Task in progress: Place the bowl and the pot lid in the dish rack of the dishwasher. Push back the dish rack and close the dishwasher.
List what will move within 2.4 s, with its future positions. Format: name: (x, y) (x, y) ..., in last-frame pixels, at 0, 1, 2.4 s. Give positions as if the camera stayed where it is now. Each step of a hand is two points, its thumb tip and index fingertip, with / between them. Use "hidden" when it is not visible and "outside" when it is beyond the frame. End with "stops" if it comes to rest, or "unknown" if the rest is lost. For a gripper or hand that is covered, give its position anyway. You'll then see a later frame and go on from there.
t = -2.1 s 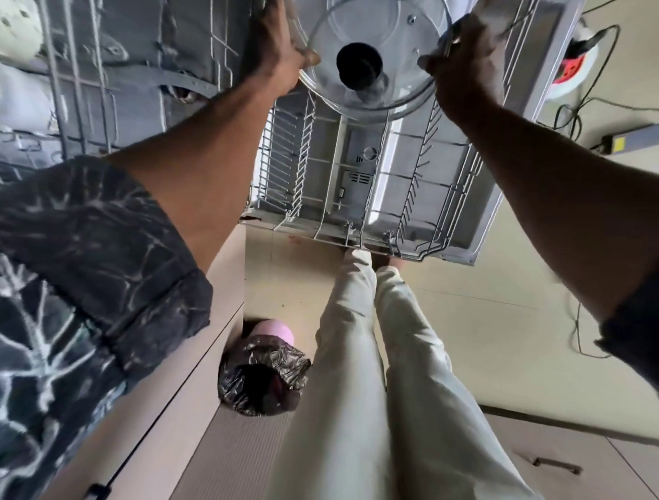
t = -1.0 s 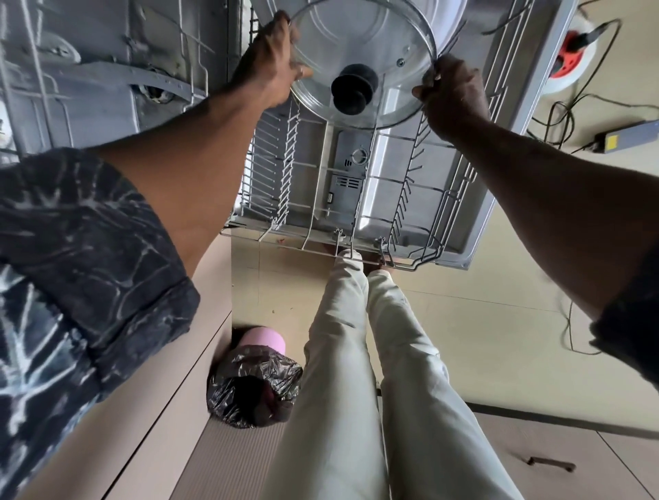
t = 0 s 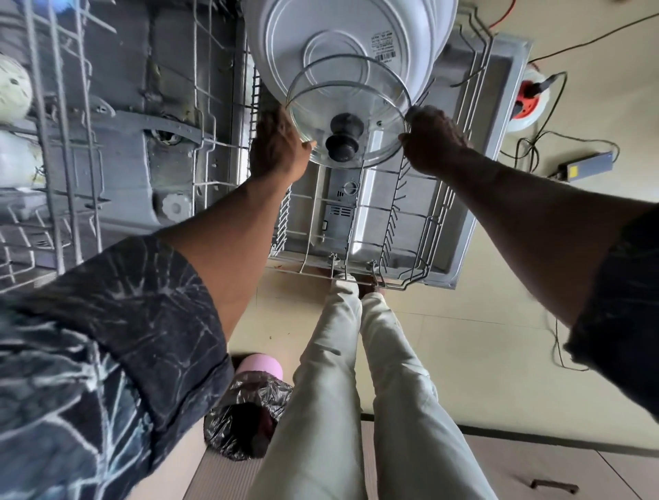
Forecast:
wire dishwasher rack: (345, 155) (345, 155) (362, 173)
left hand: (312, 139)/(275, 107) (412, 226)/(362, 226) (450, 207)/(454, 210)
right hand: (403, 132)/(410, 122) (450, 185)/(437, 152) (480, 143)/(486, 138)

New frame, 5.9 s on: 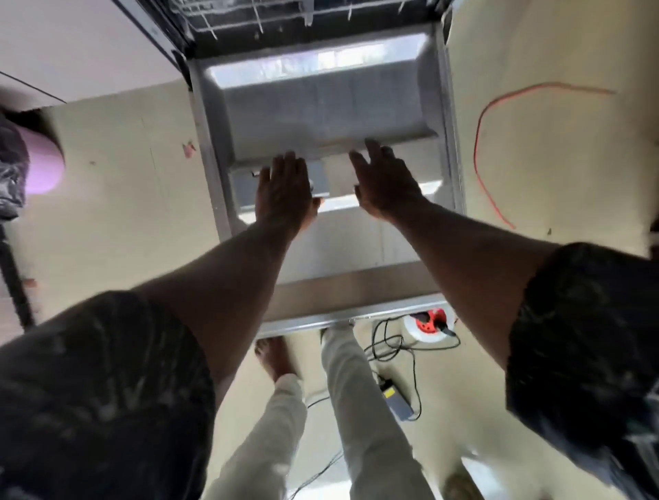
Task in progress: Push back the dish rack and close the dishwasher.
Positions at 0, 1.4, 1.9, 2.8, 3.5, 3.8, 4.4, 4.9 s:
steel dishwasher door: (335, 180) (353, 307) (418, 405) hidden hidden hidden hidden hidden
left hand: (320, 199)/(297, 158) (349, 335)/(327, 339) (363, 401)/(323, 353) (256, 198)/(294, 95) unknown
right hand: (361, 180)/(357, 151) (399, 296)/(388, 299) (441, 321)/(504, 302) (583, 150)/outside unknown

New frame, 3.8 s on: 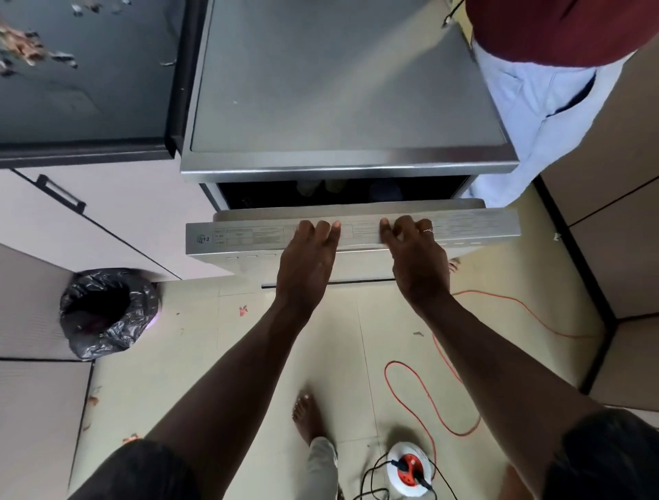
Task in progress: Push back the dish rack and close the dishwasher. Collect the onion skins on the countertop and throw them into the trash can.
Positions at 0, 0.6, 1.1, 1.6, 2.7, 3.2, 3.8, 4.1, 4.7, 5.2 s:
steel dishwasher door: (355, 237) (352, 215) (349, 216) (349, 217) (354, 223) stops
left hand: (318, 249)/(326, 225) (315, 195)/(324, 195) (311, 209)/(319, 205) (316, 208)/(327, 203) (315, 62)/(282, 60) outside outside outside outside outside
right hand: (408, 257)/(394, 226) (385, 239)/(387, 197) (395, 234)/(386, 194) (381, 231)/(379, 198) (328, 68)/(337, 64) outside outside outside outside outside

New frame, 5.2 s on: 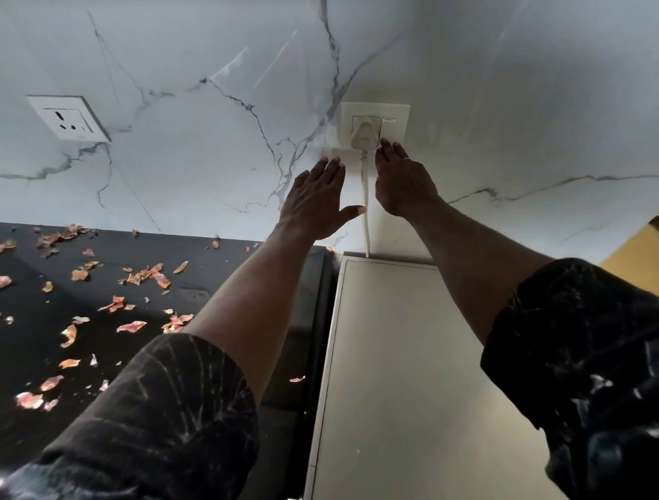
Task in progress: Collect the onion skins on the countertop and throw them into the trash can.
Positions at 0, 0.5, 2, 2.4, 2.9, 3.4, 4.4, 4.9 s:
left hand: (362, 204)/(337, 162) (372, 232)/(351, 187) outside outside outside outside outside outside
right hand: (384, 179)/(384, 147) (392, 217)/(396, 187) outside outside outside outside outside outside

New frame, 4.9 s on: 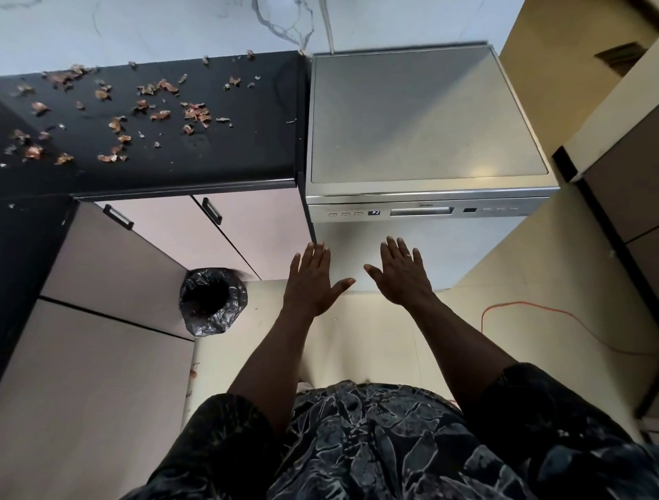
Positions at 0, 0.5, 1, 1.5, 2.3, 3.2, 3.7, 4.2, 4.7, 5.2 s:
bunch of onion skins: hidden hidden hidden (209, 123) (209, 123) (209, 123) (205, 122) (233, 137) (218, 142) (215, 150)
left hand: (350, 278)/(324, 247) (337, 269)/(312, 241) (252, 201)/(230, 178) (132, 107)/(107, 83) (152, 92)/(125, 74) (145, 123)/(135, 123) (122, 107)/(134, 111) (132, 107)/(152, 113) (145, 108)/(167, 115) (183, 112)/(211, 122)
right hand: (369, 265)/(386, 244) (348, 255)/(365, 233) (278, 187)/(288, 162) (168, 94)/(175, 64) (191, 76)/(191, 50) (205, 122)/(208, 118) (197, 125)/(191, 119) (224, 133)/(225, 120) (208, 124)/(206, 130) (186, 117)/(182, 122)

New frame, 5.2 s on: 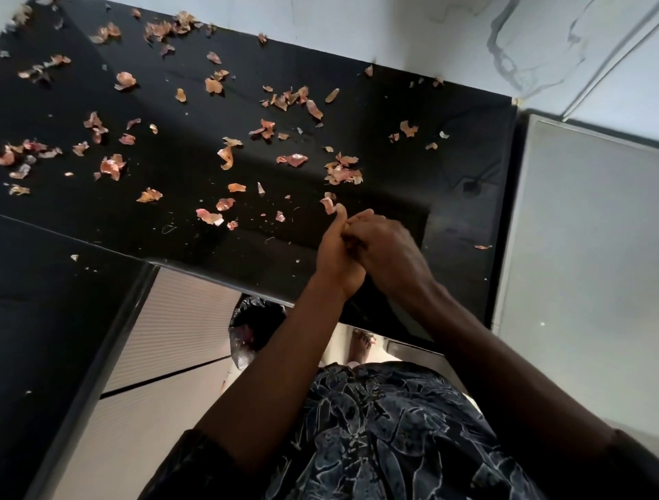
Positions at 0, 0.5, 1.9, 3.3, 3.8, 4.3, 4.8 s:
bunch of onion skins: (354, 242) (348, 261) (331, 253) (326, 243) (329, 238) stops
left hand: (342, 210)/(371, 220) (347, 235)/(363, 241) (323, 226)/(345, 231) (318, 219)/(334, 222) (319, 215)/(337, 215) (313, 210)/(336, 216) (320, 211)/(342, 215)
right hand: (353, 238)/(341, 238) (487, 249)/(482, 242) (359, 222)/(351, 218) (335, 202)/(328, 196) (332, 199)/(329, 192) (370, 187)/(363, 188) (340, 217)/(335, 207)

